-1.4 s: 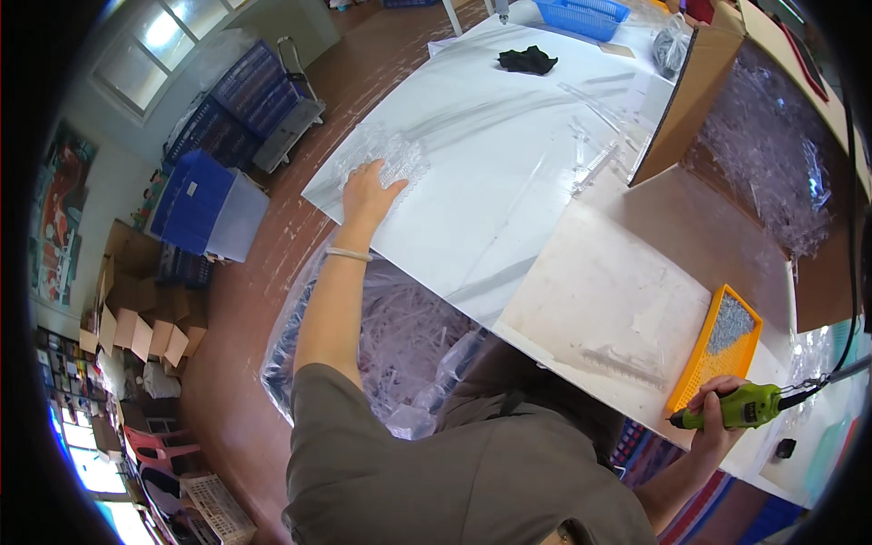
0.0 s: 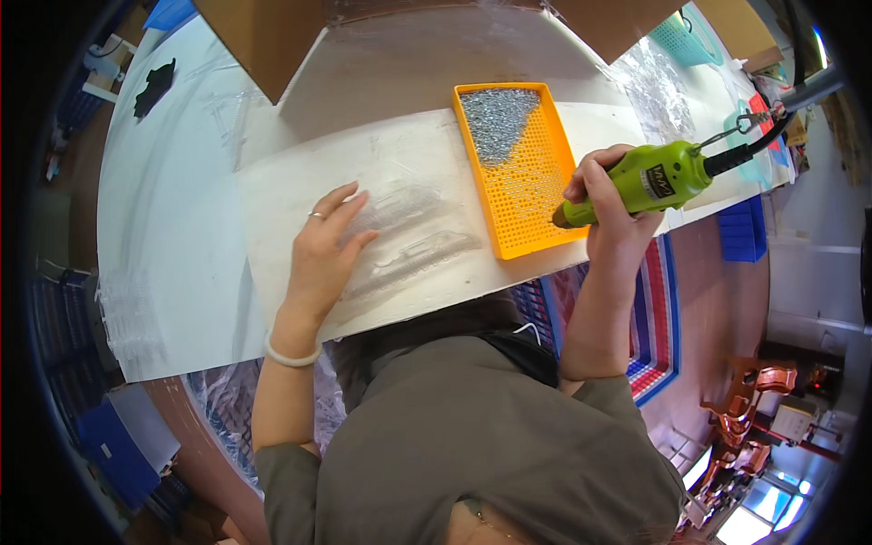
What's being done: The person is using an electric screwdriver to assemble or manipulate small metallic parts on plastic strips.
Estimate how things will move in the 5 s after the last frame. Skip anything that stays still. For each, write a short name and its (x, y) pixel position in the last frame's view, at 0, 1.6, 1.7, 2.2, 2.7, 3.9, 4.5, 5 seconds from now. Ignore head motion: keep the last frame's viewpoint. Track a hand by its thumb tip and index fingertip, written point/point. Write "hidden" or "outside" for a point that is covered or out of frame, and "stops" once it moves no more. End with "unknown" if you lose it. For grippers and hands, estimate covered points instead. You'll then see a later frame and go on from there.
green electric screwdriver: (640, 183) (584, 179) (576, 167) (556, 156) (564, 161) (356, 61) (385, 240) (295, 270)
clear plastic strip: hidden (344, 191) (346, 183) (369, 183) (365, 179) (349, 187) (337, 195) (337, 195)
blue crate with plastic liner: (245, 409) (245, 409) (245, 409) (245, 409) (245, 409) (245, 409) (266, 418) (211, 442)
left hand: (368, 234)/(363, 196) (338, 242)/(339, 220) (328, 216)/(333, 195) (335, 220)/(349, 206) (339, 209)/(349, 195) (330, 217)/(335, 199) (340, 376)/(333, 375) (171, 100)/(153, 130)
right hand: (587, 165)/(597, 163) (522, 158)/(533, 155) (522, 150)/(531, 148) (486, 165)/(490, 162) (496, 158)/(503, 153) (372, 77)/(380, 72) (450, 169)/(446, 120) (335, 237)/(329, 195)

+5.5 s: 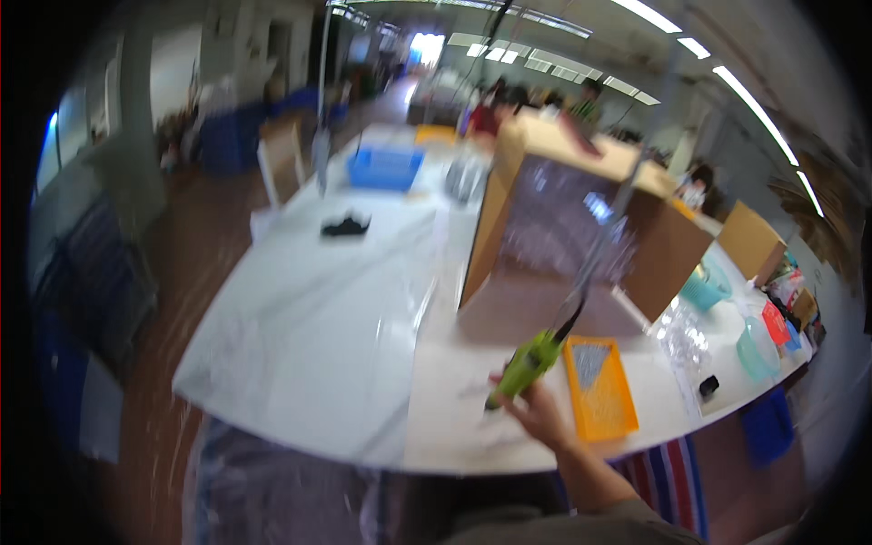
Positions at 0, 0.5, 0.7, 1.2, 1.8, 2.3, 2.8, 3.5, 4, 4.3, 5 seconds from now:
green electric screwdriver: (526, 367) (546, 351) (566, 340) (566, 340) (566, 340) (566, 340) (566, 340) (566, 340) (566, 340) (566, 340) (569, 331)
blue crate with plastic liner: (286, 490) (288, 540) (296, 517) (292, 531) (278, 524) (273, 533) (250, 532) (309, 495) stops
left hand: (377, 447)/(367, 453) outside/(381, 540) (392, 542)/(387, 536) (410, 541)/outside (413, 524)/(417, 527) (401, 534)/(403, 535) outside (468, 495)/(470, 481) (521, 457)/(538, 433) (500, 448)/(518, 430) (495, 409)/(496, 399)
right hand: (502, 400)/(506, 373) (535, 379)/(540, 356) (559, 384)/(572, 356) (586, 487)/(584, 487) (600, 467)/(595, 457) (598, 463)/(590, 458) (592, 462)/(582, 462) (632, 442)/(626, 444) (590, 437)/(596, 436) (581, 440)/(588, 442) (551, 352)/(555, 319)

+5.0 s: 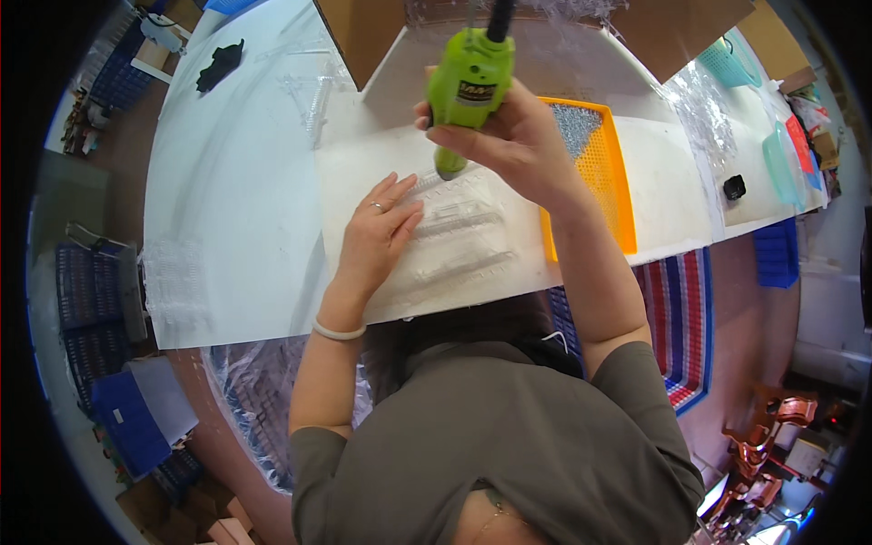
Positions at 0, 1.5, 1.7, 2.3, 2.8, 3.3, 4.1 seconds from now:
green electric screwdriver: (466, 98) (658, 200) (651, 203) (666, 203) (581, 135) (519, 94) hidden
left hand: (420, 221)/(420, 207) (393, 224)/(402, 205) (397, 215)/(407, 197) (531, 263)/(542, 248) (434, 244)/(437, 231) (422, 199)/(434, 187) (422, 203)/(434, 191)
right hand: (450, 141)/(450, 77) (611, 178)/(622, 180) (603, 186)/(615, 185) (624, 182)/(633, 181) (521, 122)/(536, 120) (470, 92)/(481, 87) unknown

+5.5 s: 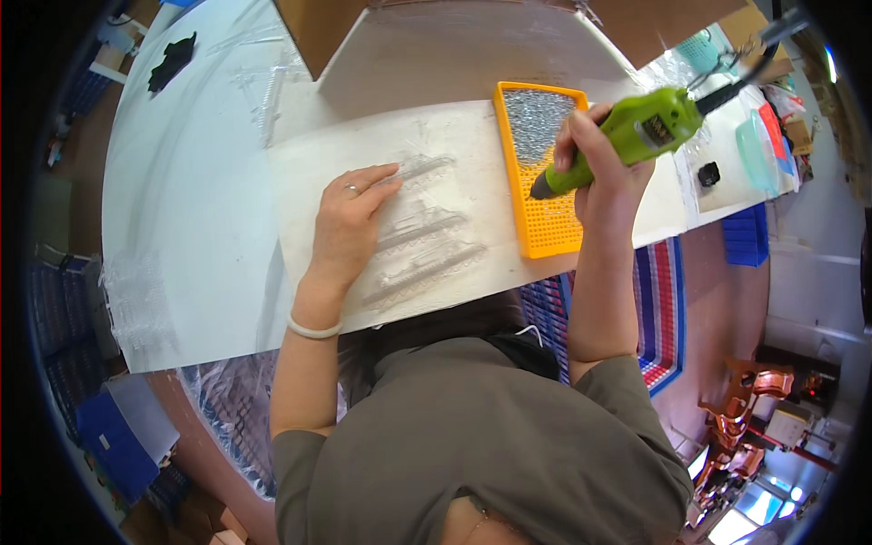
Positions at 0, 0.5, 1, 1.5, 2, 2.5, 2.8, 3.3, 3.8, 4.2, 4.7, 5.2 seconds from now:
green electric screwdriver: (624, 139) (642, 192) (639, 195) (659, 184) (471, 82) (445, 90) (444, 94) (423, 88) (415, 86) (399, 76) (477, 78) (658, 199)
left hand: (383, 197)/(396, 183) (382, 192)/(396, 183) (382, 192)/(397, 183) (372, 205)/(393, 182) (373, 208)/(397, 188) (373, 205)/(392, 188) (372, 206)/(392, 188) (373, 204)/(392, 188) (374, 208)/(390, 190) (372, 204)/(391, 186) (370, 209)/(389, 191) (357, 214)/(362, 199)
right hand: (575, 120)/(583, 118) (603, 167)/(615, 171) (599, 170)/(612, 174) (616, 156)/(626, 158) (402, 84)/(417, 82) (379, 98)/(392, 95) (377, 101)/(390, 98) (357, 103)/(369, 102) (346, 106)/(358, 107) (338, 100)/(352, 101) (417, 78)/(424, 76) (625, 171)/(631, 174)

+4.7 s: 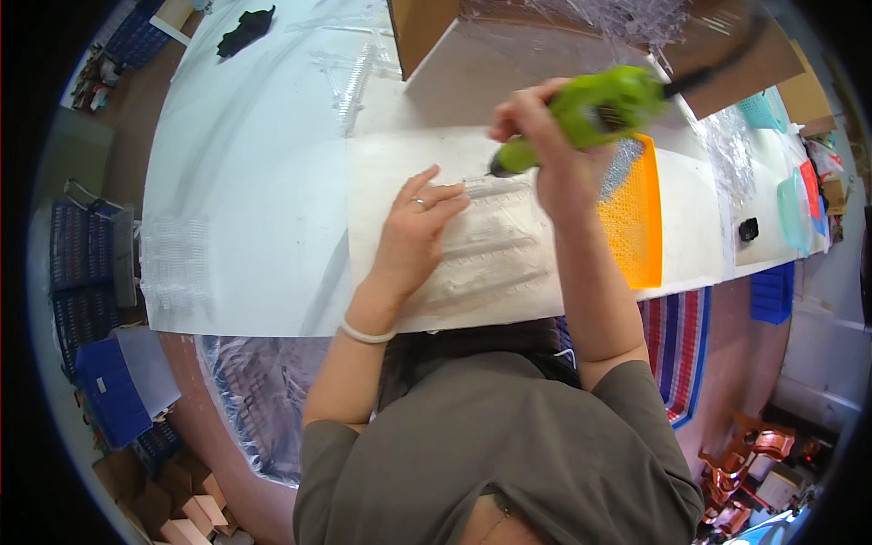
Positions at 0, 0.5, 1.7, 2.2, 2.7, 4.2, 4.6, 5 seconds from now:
green electric screwdriver: (583, 117) (710, 251) (719, 244) (524, 130) hidden (474, 120) (666, 186) (705, 266)
clear plastic strip: (474, 192) (484, 192) (482, 193) (458, 201) (459, 201) (458, 202) (479, 185) (465, 177)
left hand: (443, 215)/(465, 202) (428, 218)/(436, 204) (427, 218)/(427, 206) (439, 219)/(438, 210) (441, 219)/(439, 209) (441, 219)/(439, 208) (430, 209)/(425, 203) (462, 264)/(462, 245)
right hand: (527, 104)/(534, 104) (685, 221)/(690, 225) (691, 210)/(698, 215) (453, 124)/(469, 125) unknown

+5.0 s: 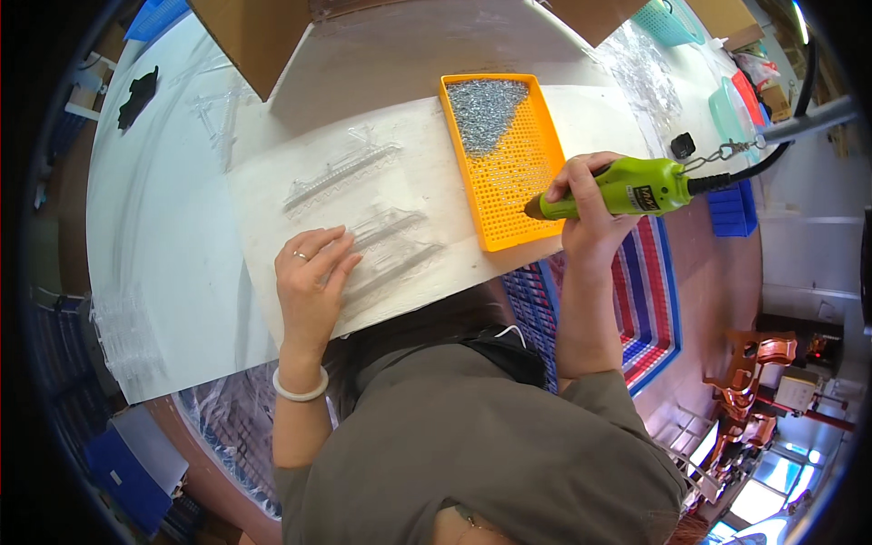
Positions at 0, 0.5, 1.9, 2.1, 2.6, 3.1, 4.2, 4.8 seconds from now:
green electric screwdriver: (616, 189) (601, 174) (476, 137) (471, 137) (463, 136) (432, 123) (603, 173) (604, 180)
left hand: (356, 261)/(349, 242) (354, 249)/(351, 232) (353, 258)/(383, 219) (354, 257)/(383, 218) (356, 257)/(385, 218) (358, 255)/(382, 221) (356, 257)/(352, 235) (349, 258)/(351, 239)
right hand: (574, 163)/(582, 166) (559, 149)/(566, 155) (408, 138)/(418, 128) (404, 137)/(417, 136) (398, 140)/(411, 139) (362, 143)/(375, 141) (557, 149)/(566, 152) (559, 152)/(567, 157)

